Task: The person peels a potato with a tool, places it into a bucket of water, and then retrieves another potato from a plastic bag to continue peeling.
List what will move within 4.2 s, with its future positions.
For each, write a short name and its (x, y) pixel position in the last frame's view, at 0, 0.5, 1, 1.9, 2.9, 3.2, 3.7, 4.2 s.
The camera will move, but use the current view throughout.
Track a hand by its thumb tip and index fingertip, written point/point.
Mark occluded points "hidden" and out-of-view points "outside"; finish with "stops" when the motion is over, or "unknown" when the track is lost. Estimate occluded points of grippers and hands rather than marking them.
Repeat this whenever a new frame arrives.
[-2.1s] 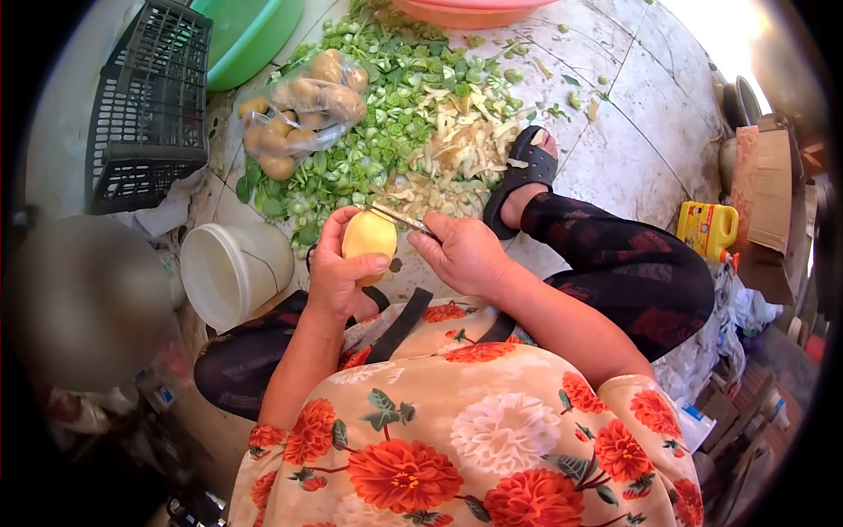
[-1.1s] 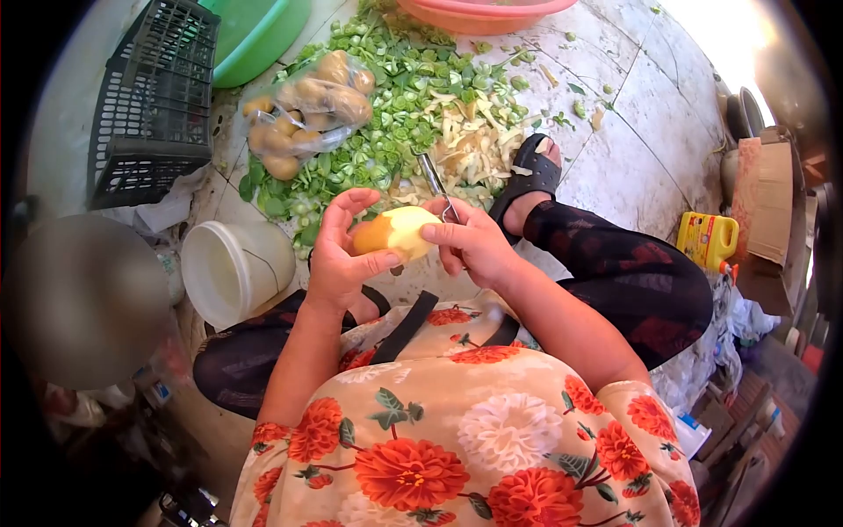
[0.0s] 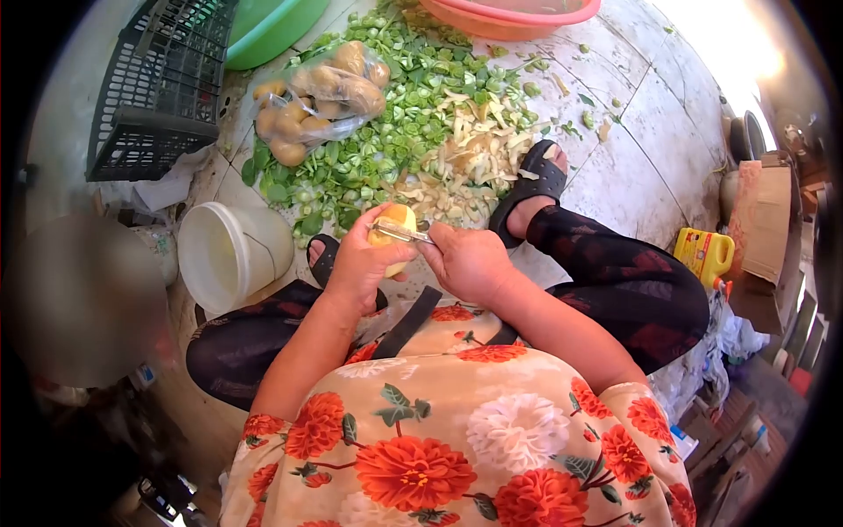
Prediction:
metal vegetable peeler: (406, 232) (414, 230) (445, 201) (410, 232) (405, 238) (446, 204) (427, 216) (433, 210)
left hand: (411, 249)/(390, 206) (416, 254)/(397, 218) (413, 267)/(397, 223) (403, 261)/(382, 225) (410, 252)/(387, 220) (418, 260)/(404, 223) (400, 238)/(395, 212) (395, 242)/(399, 217)
right hand: (423, 247)/(441, 249) (427, 244)/(445, 248) (458, 215)/(470, 224) (426, 248)/(444, 253) (423, 246)/(441, 251) (454, 219)/(469, 228) (436, 232)/(453, 238) (439, 224)/(454, 233)

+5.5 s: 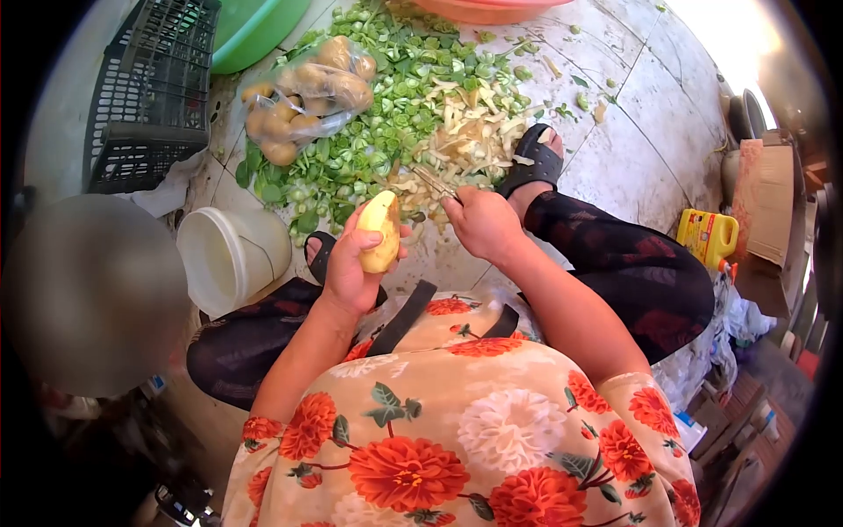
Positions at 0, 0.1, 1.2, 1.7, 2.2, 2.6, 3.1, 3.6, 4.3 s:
metal vegetable peeler: (439, 184) (424, 194) (433, 187) (424, 200) (409, 213) (398, 224) (398, 222) (393, 231) (399, 217)
left hand: (374, 235)/(388, 203) (372, 232)/(387, 204) (395, 252)/(390, 207) (390, 261)/(396, 205) (375, 238)/(382, 202) (355, 212)/(379, 204) stops
right hand: (445, 203)/(461, 212) (431, 212)/(452, 219) (441, 202)/(458, 213) (430, 220)/(444, 221) (423, 229)/(442, 235) (417, 237)/(436, 239) (413, 239)/(432, 241) (409, 245)/(427, 244) (414, 236)/(434, 233)

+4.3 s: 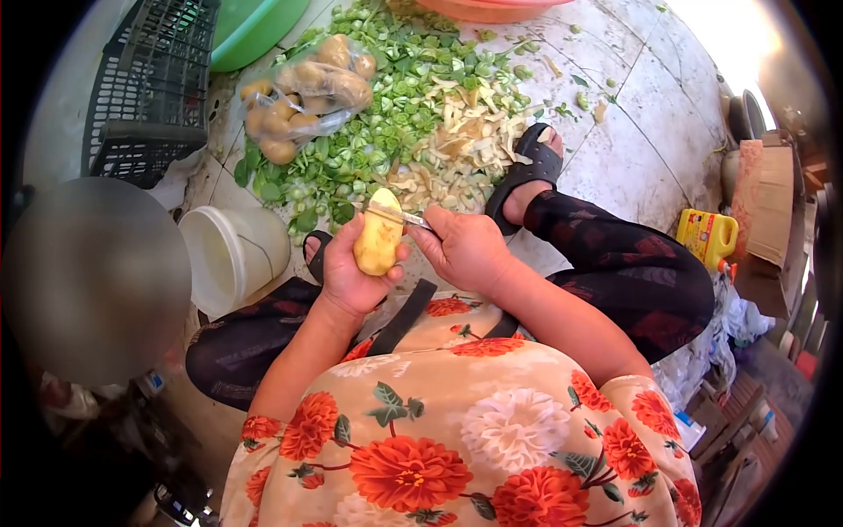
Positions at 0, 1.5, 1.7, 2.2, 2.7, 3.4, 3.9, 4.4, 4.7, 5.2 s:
large oblong potato: (379, 232) (376, 231) (372, 224) (367, 223) (365, 231) (218, 245) (229, 282) hidden hidden hidden
metal vegetable peeler: (399, 216) (435, 197) (413, 206) (411, 200) (403, 194) (419, 202) (419, 217) (404, 203) (404, 195) (399, 192)
left hand: (351, 212)/(390, 207) (393, 255)/(369, 208) (383, 242)/(360, 202) (383, 245)/(357, 198) (358, 246)/(367, 199) (200, 253)/(222, 203) (226, 280)/(219, 270) (256, 165)/(259, 132) (279, 138)/(286, 122) (302, 202)/(306, 196)
right hand: (414, 235)/(434, 233) (443, 216)/(462, 222) (423, 226)/(443, 230) (420, 223)/(437, 231) (414, 217)/(433, 223) (425, 220)/(447, 223) (426, 233)/(448, 234) (408, 225)/(429, 223) (405, 213)/(427, 214) (401, 207)/(422, 209)

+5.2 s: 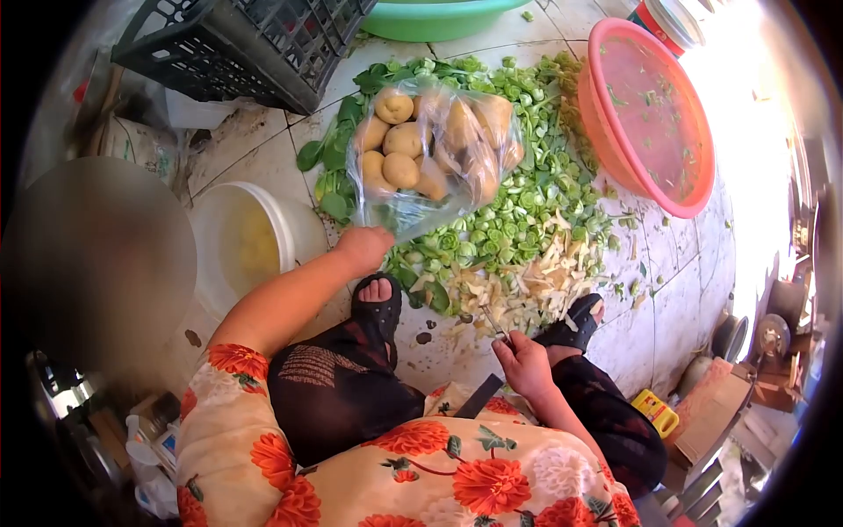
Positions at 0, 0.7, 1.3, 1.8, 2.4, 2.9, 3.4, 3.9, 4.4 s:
metal vegetable peeler: (498, 327) (505, 333) (534, 381) (524, 364) (501, 383) (496, 387) (485, 395) (496, 381) (509, 374)
small round potato: (400, 170) (403, 174) (516, 366) (486, 413) (467, 392) (458, 387) (458, 384) (456, 381) (454, 378)
left hand: (375, 250)/(381, 245) (399, 189)/(407, 161) (518, 420)/(543, 345) (505, 460)/(514, 407) (481, 432)/(489, 382) (478, 416)/(477, 375) (479, 413)/(478, 377) (465, 410)/(466, 375) (462, 408)/(466, 376)
right hand: (496, 344)/(508, 351) (498, 341)/(511, 350) (536, 404)/(535, 398) (527, 388)/(527, 385) (511, 403)/(508, 395) (503, 409)/(502, 402) (494, 412)/(500, 405) (499, 404)/(501, 398) (509, 395)/(511, 393)

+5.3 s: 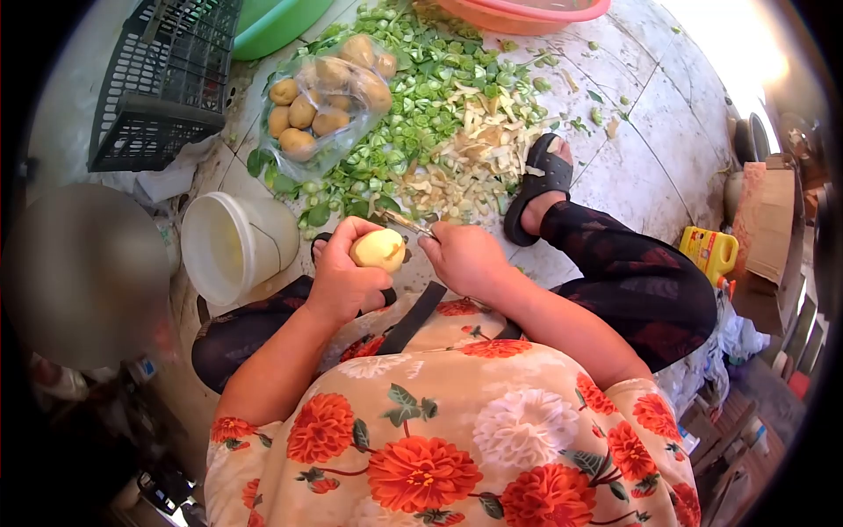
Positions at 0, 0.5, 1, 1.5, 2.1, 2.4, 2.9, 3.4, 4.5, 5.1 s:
metal vegetable peeler: (412, 225) (404, 219) (407, 218) (393, 240) (422, 218) (397, 224) (402, 216) (429, 197) (407, 217) (392, 236)
small round potato: (378, 250) (378, 245) (378, 237) (375, 233) (379, 242) (368, 230) (368, 231) (384, 235) (377, 237) (371, 227)
left hand: (384, 278)/(380, 233) (381, 266)/(384, 226) (372, 245)/(382, 213) (387, 252)/(378, 204) (372, 258)/(392, 218) (362, 241)/(382, 208) (358, 231)/(384, 208) (374, 240)/(393, 207) (393, 260)/(383, 213) (378, 247)/(377, 203)
right hand: (422, 242)/(439, 246) (417, 240)/(434, 244) (419, 240)/(433, 242) (410, 256)/(433, 254) (425, 233)/(443, 235) (413, 243)/(432, 245) (418, 236)/(435, 241) (437, 219)/(452, 227) (420, 239)/(438, 244) (410, 256)/(430, 254)

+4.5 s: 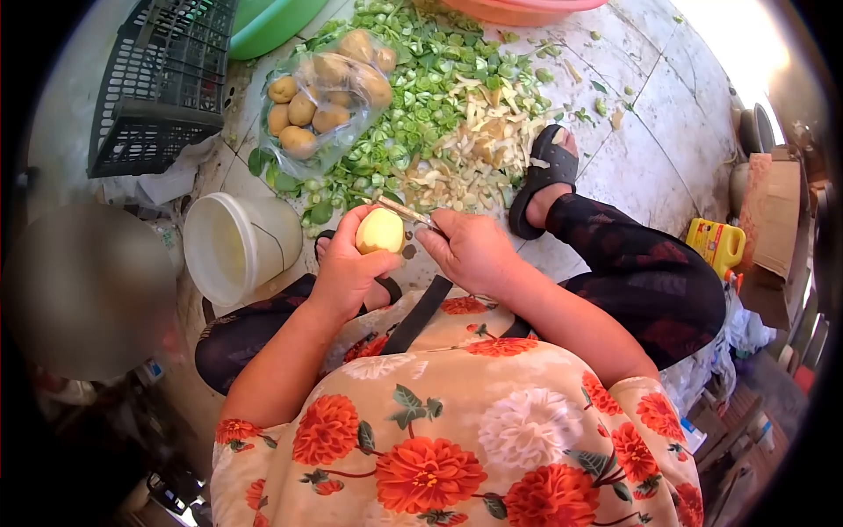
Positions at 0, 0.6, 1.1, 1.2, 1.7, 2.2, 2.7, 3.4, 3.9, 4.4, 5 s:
metal vegetable peeler: (410, 213) (395, 233) (395, 226) (423, 205) (422, 211) (415, 217) (432, 197) (428, 200) (424, 205) stops
small round potato: (379, 235) (372, 225) (370, 226) (382, 237) (397, 235) (379, 241) (384, 261) (382, 243) (378, 241) (378, 241) (375, 234)
left hand: (396, 259)/(384, 210) (379, 245)/(378, 200) (360, 235)/(380, 212) (368, 253)/(402, 216) (407, 257)/(400, 214) (374, 224)/(383, 213) (390, 279)/(398, 226) (403, 267)/(390, 216) (402, 264)/(383, 224) (403, 261)/(386, 226) (393, 251)/(379, 214)
right hand: (423, 236)/(442, 240) (412, 254)/(434, 252) (409, 249)/(432, 249) (423, 232)/(442, 234) (419, 229)/(414, 223) (417, 237)/(424, 245) (443, 213)/(457, 222) (441, 214)/(463, 224) (437, 224)/(456, 234) (435, 227)/(453, 232) (432, 225)/(449, 231)

